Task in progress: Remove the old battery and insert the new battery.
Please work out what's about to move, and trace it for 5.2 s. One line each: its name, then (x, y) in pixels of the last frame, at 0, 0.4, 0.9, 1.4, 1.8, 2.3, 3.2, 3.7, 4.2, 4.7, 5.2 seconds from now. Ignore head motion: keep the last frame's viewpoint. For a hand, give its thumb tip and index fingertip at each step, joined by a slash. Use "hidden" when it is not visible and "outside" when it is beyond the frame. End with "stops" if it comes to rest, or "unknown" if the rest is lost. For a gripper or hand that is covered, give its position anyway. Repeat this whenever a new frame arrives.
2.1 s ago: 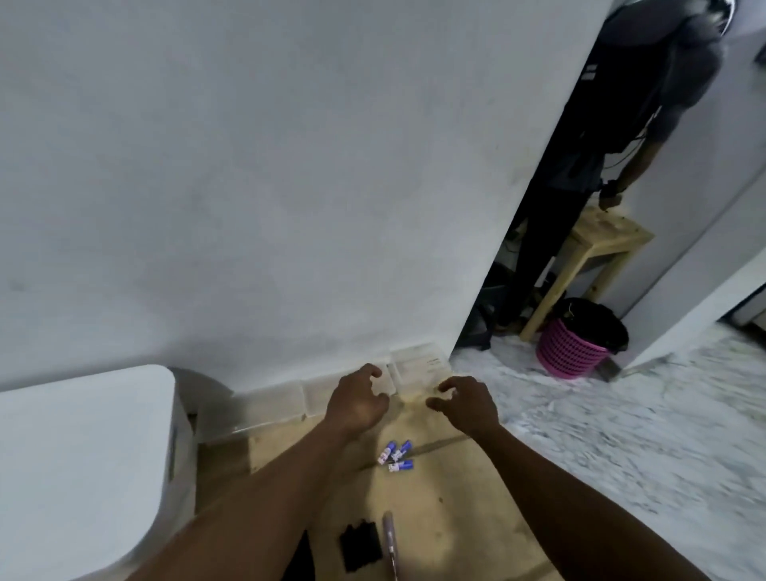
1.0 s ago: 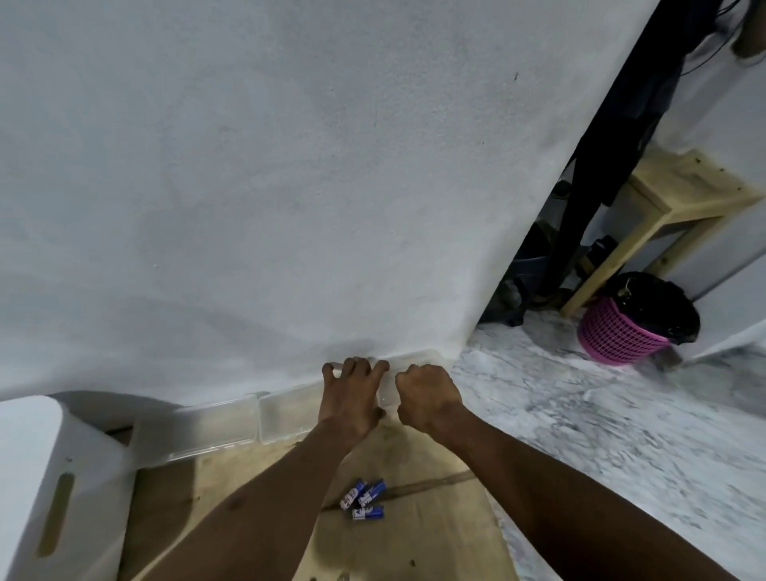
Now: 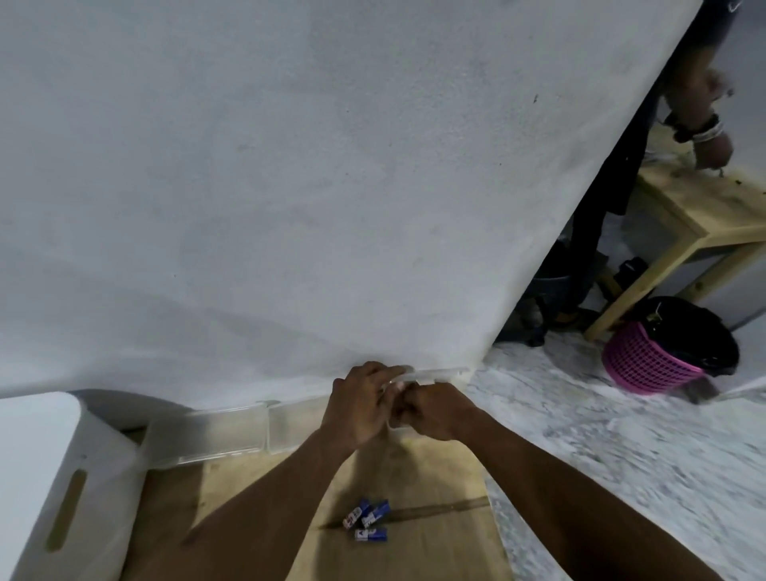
gold toy car with black underside: outside outside outside outside outside outside (199, 552) (161, 534) (181, 563) outside outside
blue and white AA battery: (357, 513) (357, 513) (357, 513) (357, 513) (354, 526) (367, 518) (249, 480) (211, 469) (233, 483) hidden hidden
blue and white AA battery: (376, 514) (376, 514) (376, 514) (376, 514) hidden hidden hidden hidden (263, 509) (197, 533) (153, 569)
small clear plastic box lid: (429, 376) (429, 392) (418, 397) (413, 406) stops
left hand: (399, 378)/(409, 365) (400, 413)/(404, 386) (397, 450)/(396, 409) (242, 522)/(257, 482) outside/(202, 530) (208, 570)/(208, 553) (182, 506)/(190, 478) (151, 482)/(165, 452) (162, 508)/(179, 477) (167, 523)/(190, 506) (156, 532)/(179, 518)
right hand: (398, 413)/(400, 411) (429, 420)/(424, 397) (428, 445)/(417, 412) (370, 544)/(348, 502) outside/(336, 530) (352, 549)/(345, 515) (208, 520)/(229, 496) (168, 501)/(187, 479) (237, 510)/(231, 491) (145, 566)/(160, 534) outside/(139, 567)

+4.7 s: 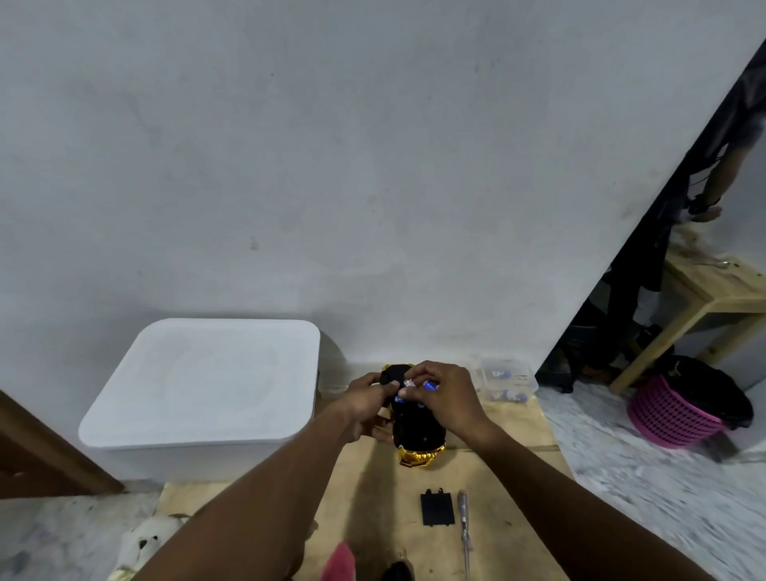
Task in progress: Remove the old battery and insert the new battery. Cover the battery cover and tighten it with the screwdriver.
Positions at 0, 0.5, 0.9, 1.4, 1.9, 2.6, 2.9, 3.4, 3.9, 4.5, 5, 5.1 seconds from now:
gold toy car with black underside: (412, 417) (408, 422) (406, 423) (399, 408) (398, 398) (395, 395) (398, 399) (394, 412) (391, 429) (402, 411) (397, 404) (396, 405)
black battery cover: (437, 508) (437, 508) (437, 508) (437, 508) (437, 508) (437, 508) (437, 508) (437, 508) (436, 505) (413, 404) (398, 402) (397, 402)
blue and white AA battery: hidden hidden hidden (395, 390) (395, 384) (393, 382) (396, 386) (392, 398) (388, 418) (391, 397) hidden hidden
blue and white AA battery: (421, 386) (397, 402) (396, 400) (394, 397) (396, 390) (394, 389) (398, 394) (394, 408) (390, 428) (391, 408) hidden hidden
blue and white AA battery: hidden hidden hidden (416, 397) (418, 394) (397, 398) (398, 404) (396, 418) (392, 436) (391, 418) stops
left hand: (397, 384)/(400, 385) (394, 386)/(396, 388) (391, 390)/(395, 388) (382, 378)/(386, 380) (382, 374)/(382, 370) (378, 371)/(379, 363) (381, 374)/(382, 365) (383, 392)/(381, 387) (377, 408)/(378, 408) (387, 379)/(389, 378) (380, 371)/(386, 376) (379, 372)/(385, 375)
right hand: (401, 393)/(405, 381) (397, 409)/(393, 397) (397, 411)/(387, 406) (426, 404)/(410, 391) (415, 398)/(405, 388) (406, 393)/(408, 391) (407, 404)/(414, 393) (434, 481)/(434, 455) (439, 500)/(435, 489) (422, 391)/(418, 383) (401, 390)/(395, 383) (398, 391)/(393, 378)

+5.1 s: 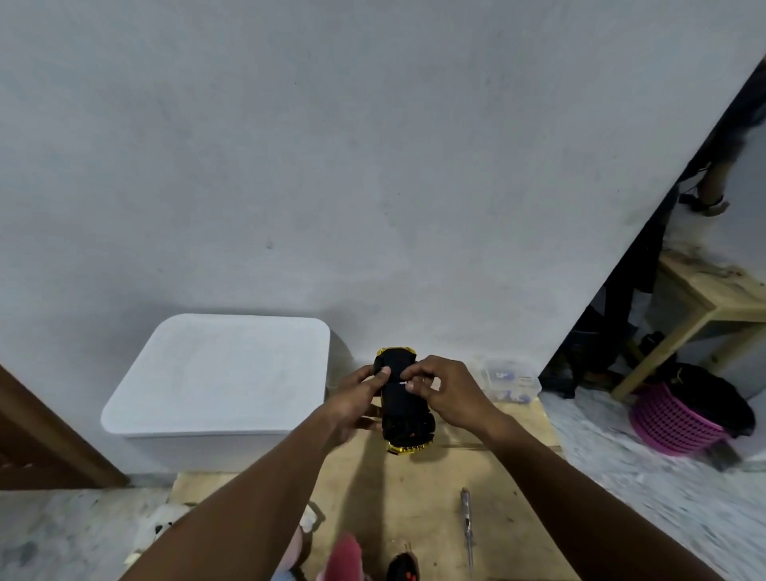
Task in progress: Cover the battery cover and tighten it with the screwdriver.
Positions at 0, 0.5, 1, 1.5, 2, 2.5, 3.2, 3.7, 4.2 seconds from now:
left hand: (388, 368)/(393, 372) (390, 370)/(395, 373) (389, 369)/(394, 371) (390, 372)/(395, 379) (388, 370)/(394, 376) (400, 390)/(397, 370) (400, 382)/(402, 344) (406, 390)/(416, 379) (409, 387)/(413, 381)
right hand: (407, 386)/(402, 374) (419, 381)/(416, 376) (412, 379)/(406, 375) (410, 383)/(405, 383) (409, 381)/(406, 368) (408, 384)/(417, 362) (409, 378)/(422, 363) (412, 381)/(426, 373) (440, 399)/(448, 401)

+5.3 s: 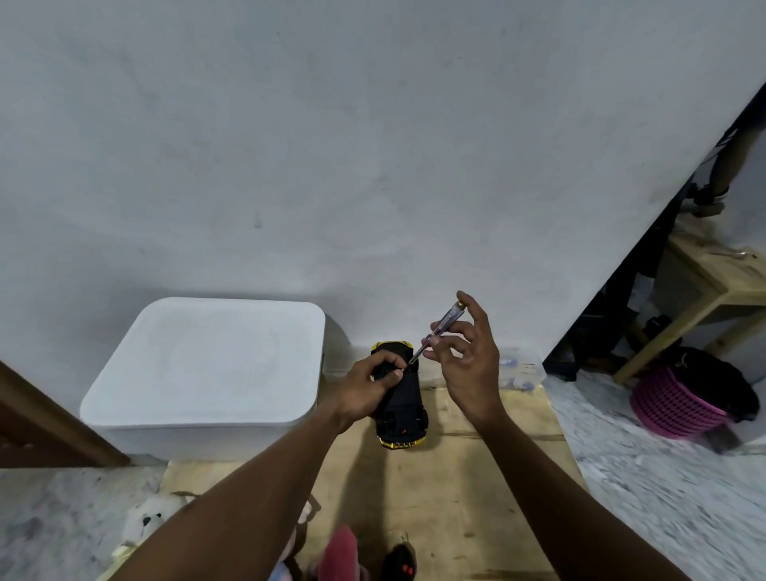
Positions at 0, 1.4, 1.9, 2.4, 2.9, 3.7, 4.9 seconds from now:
clear-handled screwdriver: (436, 333) (416, 346) (409, 343) (406, 341) (403, 338) (414, 337) (406, 355)
left hand: (402, 368)/(406, 369) (401, 373)/(400, 371) (398, 374)/(399, 369) (397, 376)/(397, 361) (391, 372)/(393, 358) (396, 364)/(400, 363) (396, 372)/(399, 369)
right hand: (439, 341)/(459, 294) (424, 343)/(425, 310) (414, 341)/(413, 317) (414, 341)/(411, 313) (408, 339)/(409, 314) (420, 332)/(432, 304) (424, 346)/(415, 317)

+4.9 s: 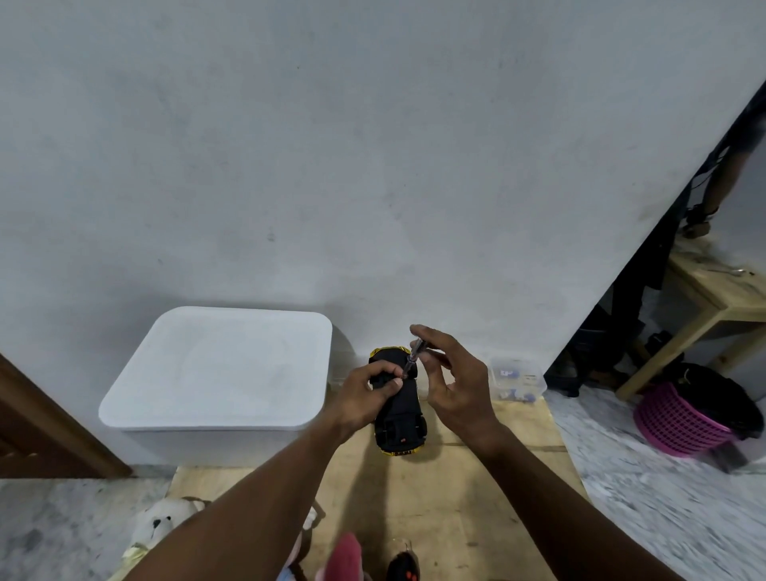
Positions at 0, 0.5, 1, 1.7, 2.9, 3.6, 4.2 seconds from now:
left hand: (401, 379)/(404, 376) (400, 378)/(403, 376) (395, 380)/(400, 370) (389, 376)/(395, 367) stops
right hand: (428, 352)/(420, 324) (414, 356)/(406, 330) (409, 352)/(398, 325) (411, 348)/(406, 318) (415, 350)/(412, 319) (411, 348)/(407, 320) (409, 350)/(404, 317)

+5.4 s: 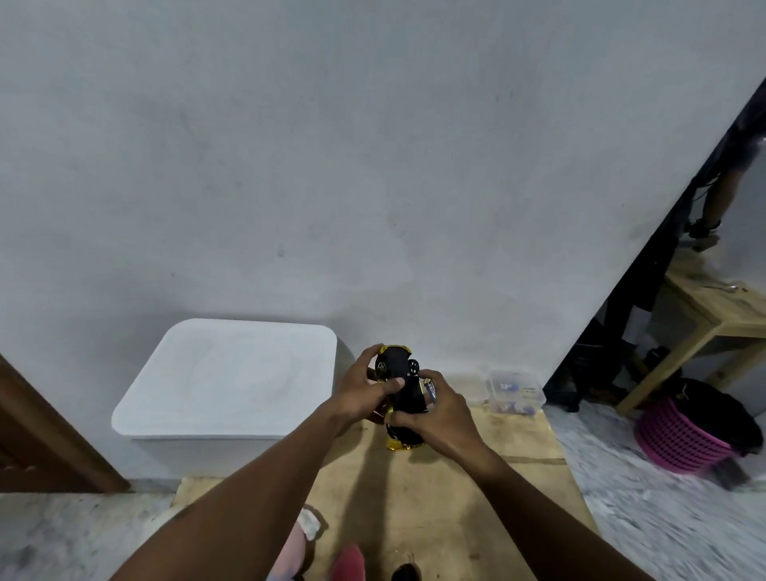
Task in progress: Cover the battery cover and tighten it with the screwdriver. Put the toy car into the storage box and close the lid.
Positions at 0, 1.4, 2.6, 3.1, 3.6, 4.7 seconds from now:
gold toy car with black underside: (401, 397) (368, 491) (361, 489) stops
clear-handled screwdriver: (430, 391) (451, 438) (412, 395) (418, 395) (390, 396) hidden
long clear plastic box lid: hidden (374, 380) (375, 379) (375, 379) (380, 358) (380, 380)
left hand: (402, 381)/(390, 349) (386, 475)/(365, 452) (355, 402)/(364, 374) (357, 396)/(366, 374) (360, 358)/(367, 347) (363, 409)/(369, 380)
right hand: (388, 417)/(412, 375) (434, 418)/(428, 403) (392, 404)/(391, 391) (390, 414)/(390, 390) (385, 403)/(366, 390) (395, 404)/(392, 387)

